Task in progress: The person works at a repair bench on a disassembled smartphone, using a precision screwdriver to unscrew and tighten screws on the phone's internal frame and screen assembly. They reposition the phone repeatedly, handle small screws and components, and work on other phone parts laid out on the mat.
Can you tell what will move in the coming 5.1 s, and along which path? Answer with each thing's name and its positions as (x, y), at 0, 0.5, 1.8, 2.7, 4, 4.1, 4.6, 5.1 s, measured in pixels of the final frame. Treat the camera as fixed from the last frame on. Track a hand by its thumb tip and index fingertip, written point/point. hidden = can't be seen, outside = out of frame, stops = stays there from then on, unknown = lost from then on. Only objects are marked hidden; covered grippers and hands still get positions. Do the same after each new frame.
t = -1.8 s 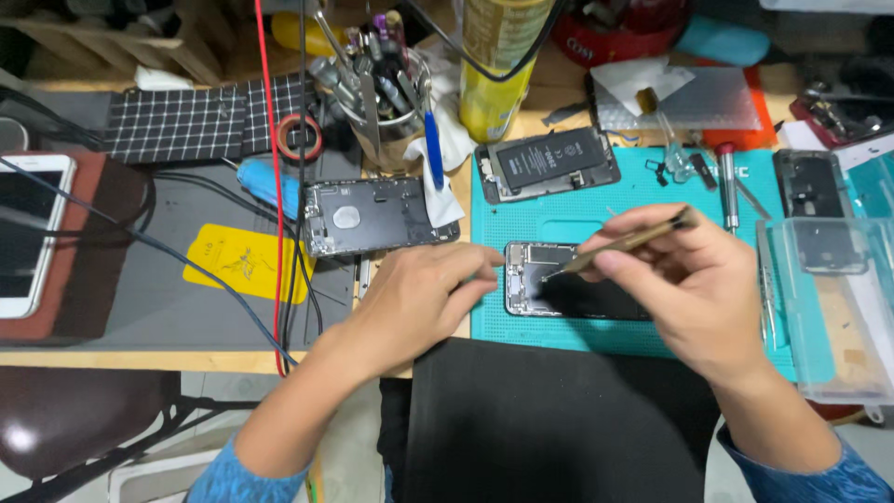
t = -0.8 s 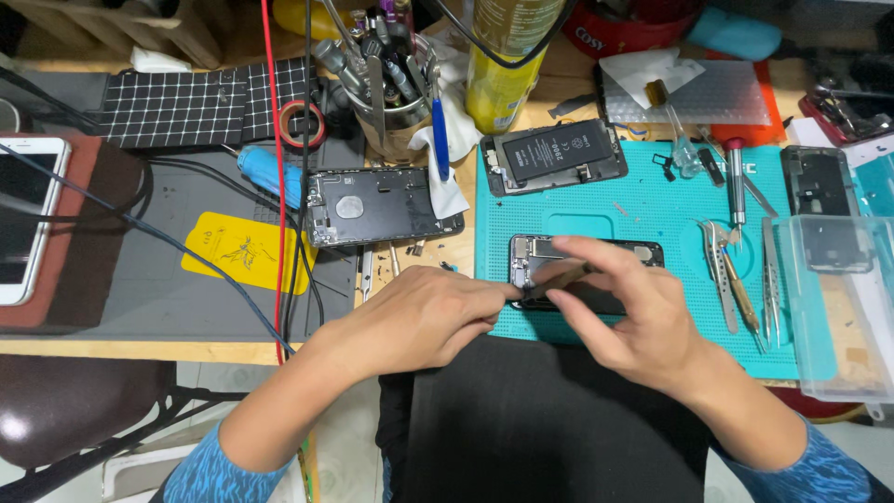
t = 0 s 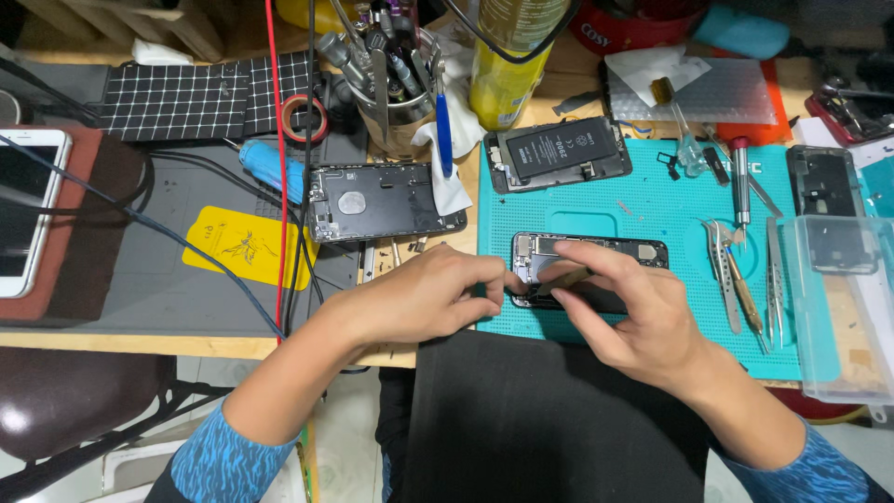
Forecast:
brass precision screwdriver: (562, 281) (561, 270) hidden hidden (680, 271) stops
left hand: (484, 307)/(498, 299) (476, 346)/(504, 325) (496, 363)/(502, 351) (488, 329)/(495, 328) (550, 273)/(547, 263) (550, 274)/(547, 263) (558, 278)/(553, 270) (556, 278)/(554, 270)
right hand: (560, 292)/(565, 239) (559, 281)/(573, 228) (530, 294)/(514, 246) (530, 287)/(509, 244) (661, 283)/(745, 221) (656, 282)/(740, 220) (653, 282)/(735, 223) (654, 285)/(732, 227)

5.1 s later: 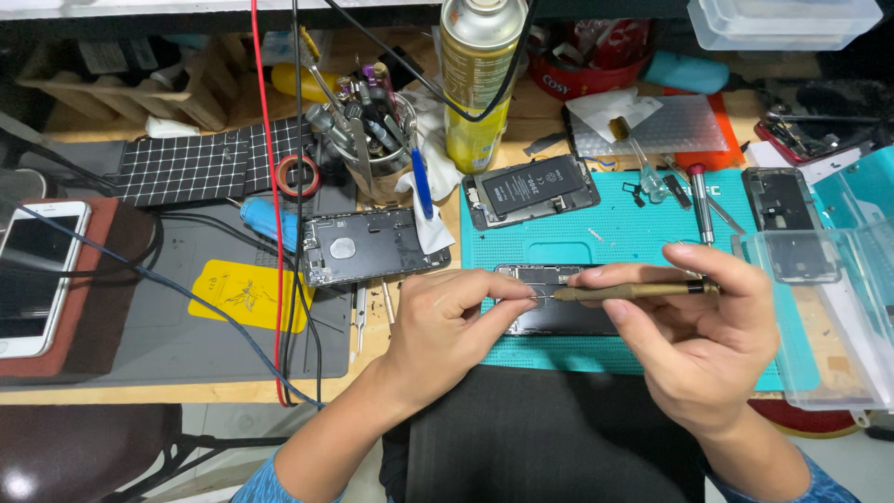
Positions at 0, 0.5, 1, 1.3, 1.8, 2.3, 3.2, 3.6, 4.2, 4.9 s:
brass precision screwdriver: (631, 291) (631, 290) (632, 291) (630, 291) (627, 290) (571, 295) (528, 311) (517, 313) hidden hidden
left hand: (527, 302)/(524, 295) (528, 302)/(522, 293) (528, 301)/(523, 294) (526, 302)/(524, 294) (526, 303)/(523, 293) (494, 300)/(494, 263) (506, 316)/(500, 267) stops
right hand: (617, 303)/(674, 245) (615, 302)/(675, 245) (616, 306)/(674, 248) (616, 304)/(673, 247) (612, 303)/(667, 246) (572, 310)/(588, 250) (536, 326)/(520, 277) (527, 329)/(507, 285) (516, 315)/(497, 272) (528, 329)/(500, 287)

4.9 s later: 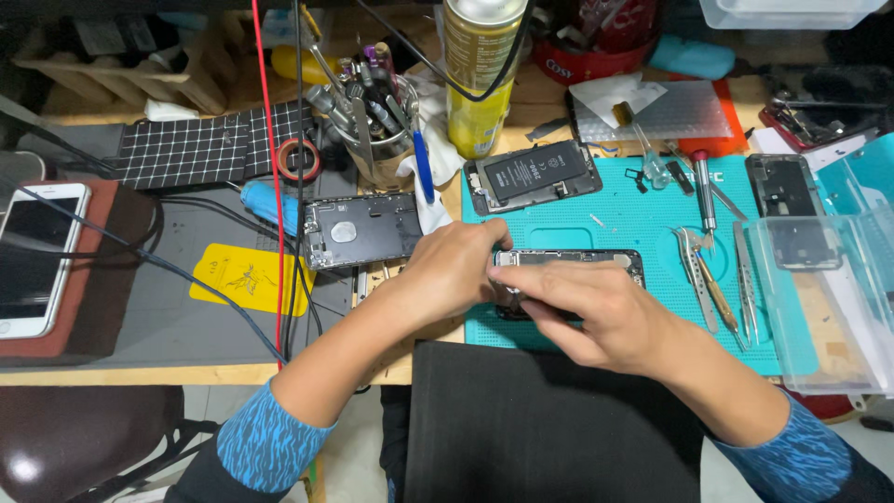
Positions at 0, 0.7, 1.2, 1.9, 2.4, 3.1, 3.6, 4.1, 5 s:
right hand: (528, 312)/(501, 268) (527, 311)/(501, 262) (528, 310)/(508, 259) (525, 311)/(502, 261) (514, 309)/(489, 265) (527, 311)/(503, 271) (517, 314)/(503, 264) (531, 307)/(518, 253) unknown

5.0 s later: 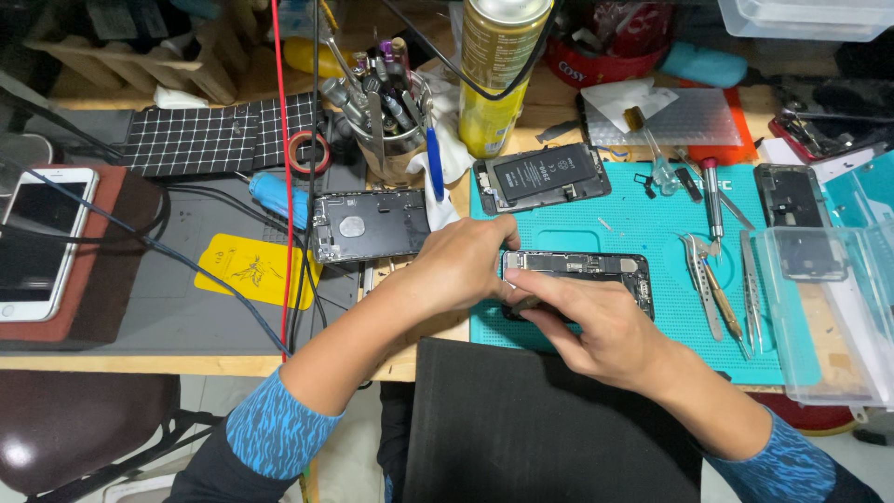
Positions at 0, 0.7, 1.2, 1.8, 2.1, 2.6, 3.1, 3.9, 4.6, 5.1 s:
brass precision screwdriver: hidden (522, 304) (522, 305) (567, 297) (576, 314) (571, 313) (572, 313) (630, 269) (650, 283) (657, 293)
left hand: (520, 302)/(508, 244) (517, 303)/(509, 244) (511, 298)/(509, 244) (514, 307)/(508, 245) (513, 307)/(509, 245) (514, 308)/(508, 245) (512, 308)/(508, 246) (520, 251)/(521, 228) (537, 302)/(532, 288) (532, 296)/(531, 288)

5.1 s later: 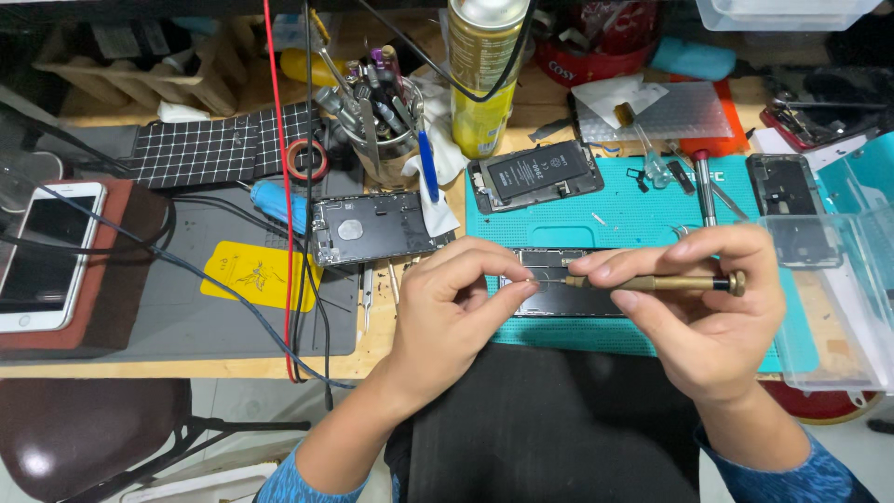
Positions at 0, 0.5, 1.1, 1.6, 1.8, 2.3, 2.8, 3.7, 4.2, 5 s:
brass precision screwdriver: (647, 282) (645, 286) (586, 284) (529, 297) (525, 299) (520, 301) hidden hidden (523, 304) (709, 221)
left hand: (526, 289)/(524, 281) (526, 287)/(523, 279) (496, 276)/(507, 243) (510, 291)/(512, 234) (510, 293)/(513, 236) (511, 292)/(512, 241) (509, 296)/(512, 243) (506, 296)/(511, 242) (501, 291)/(511, 244) (560, 332)/(584, 250)
right hand: (626, 290)/(679, 255) (621, 294)/(672, 256) (569, 304)/(588, 250) (529, 311)/(516, 263) (527, 314)/(514, 265) (523, 314)/(509, 267) (517, 310)/(500, 264) (521, 313)/(498, 278) (529, 313)/(512, 262) (699, 227)/(710, 211)

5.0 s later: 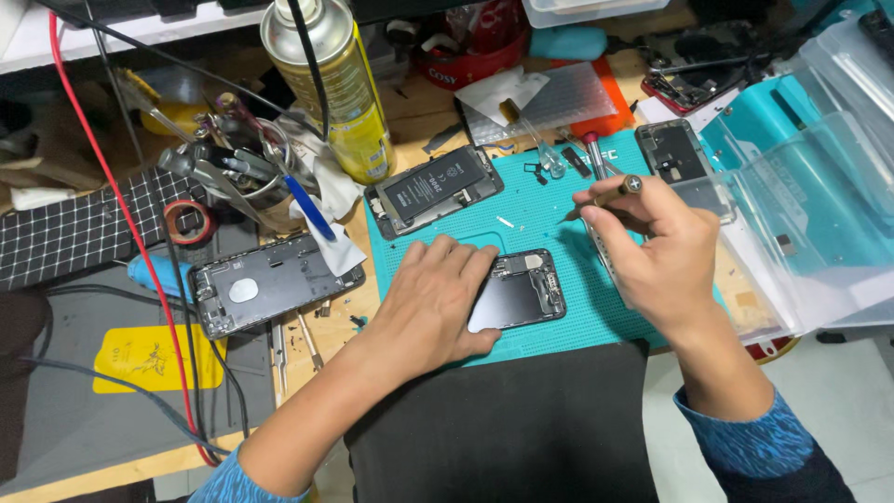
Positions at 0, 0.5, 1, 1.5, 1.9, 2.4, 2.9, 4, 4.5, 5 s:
brass precision screwdriver: (601, 200) (577, 198) (594, 207) (585, 213) (548, 253) (546, 281) (544, 297) (535, 299) (460, 315) (441, 323)
open black smartphone frame with logic board: (489, 296) (396, 281) (475, 303) stops
left hand: (488, 338)/(493, 251) (403, 332)/(385, 221) (476, 340)/(481, 250) (478, 297)/(465, 254) (459, 317)/(458, 298) (455, 328)/(452, 316) (451, 336)/(448, 322) (451, 333)/(448, 319) (410, 314)/(412, 268) (420, 320)/(417, 271)
right hand: (593, 208)/(599, 190) (566, 205)/(574, 196) (583, 208)/(599, 203) (577, 217)/(585, 202) (549, 264)/(553, 236) (545, 293)/(549, 264) (544, 306)/(548, 278) (533, 310)/(535, 286) (466, 325)/(453, 280) (450, 335)/(424, 291)

